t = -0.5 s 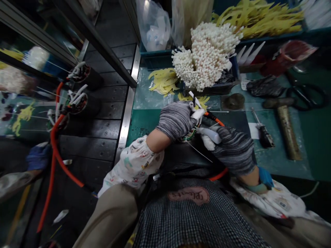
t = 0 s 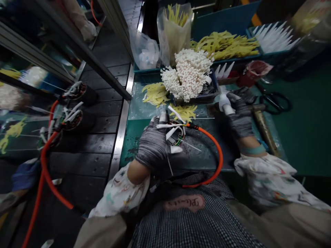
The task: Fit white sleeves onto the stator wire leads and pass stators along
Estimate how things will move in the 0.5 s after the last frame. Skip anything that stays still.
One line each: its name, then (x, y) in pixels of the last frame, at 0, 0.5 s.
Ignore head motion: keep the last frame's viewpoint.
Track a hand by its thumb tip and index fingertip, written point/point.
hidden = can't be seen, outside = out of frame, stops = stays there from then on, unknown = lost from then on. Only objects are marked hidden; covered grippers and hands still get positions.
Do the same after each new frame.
small white pointed plastic tool: (223, 101) (218, 105)
left hand: (184, 146)/(173, 120) (176, 144)/(165, 117)
right hand: (222, 101)/(223, 94) (195, 141)/(191, 137)

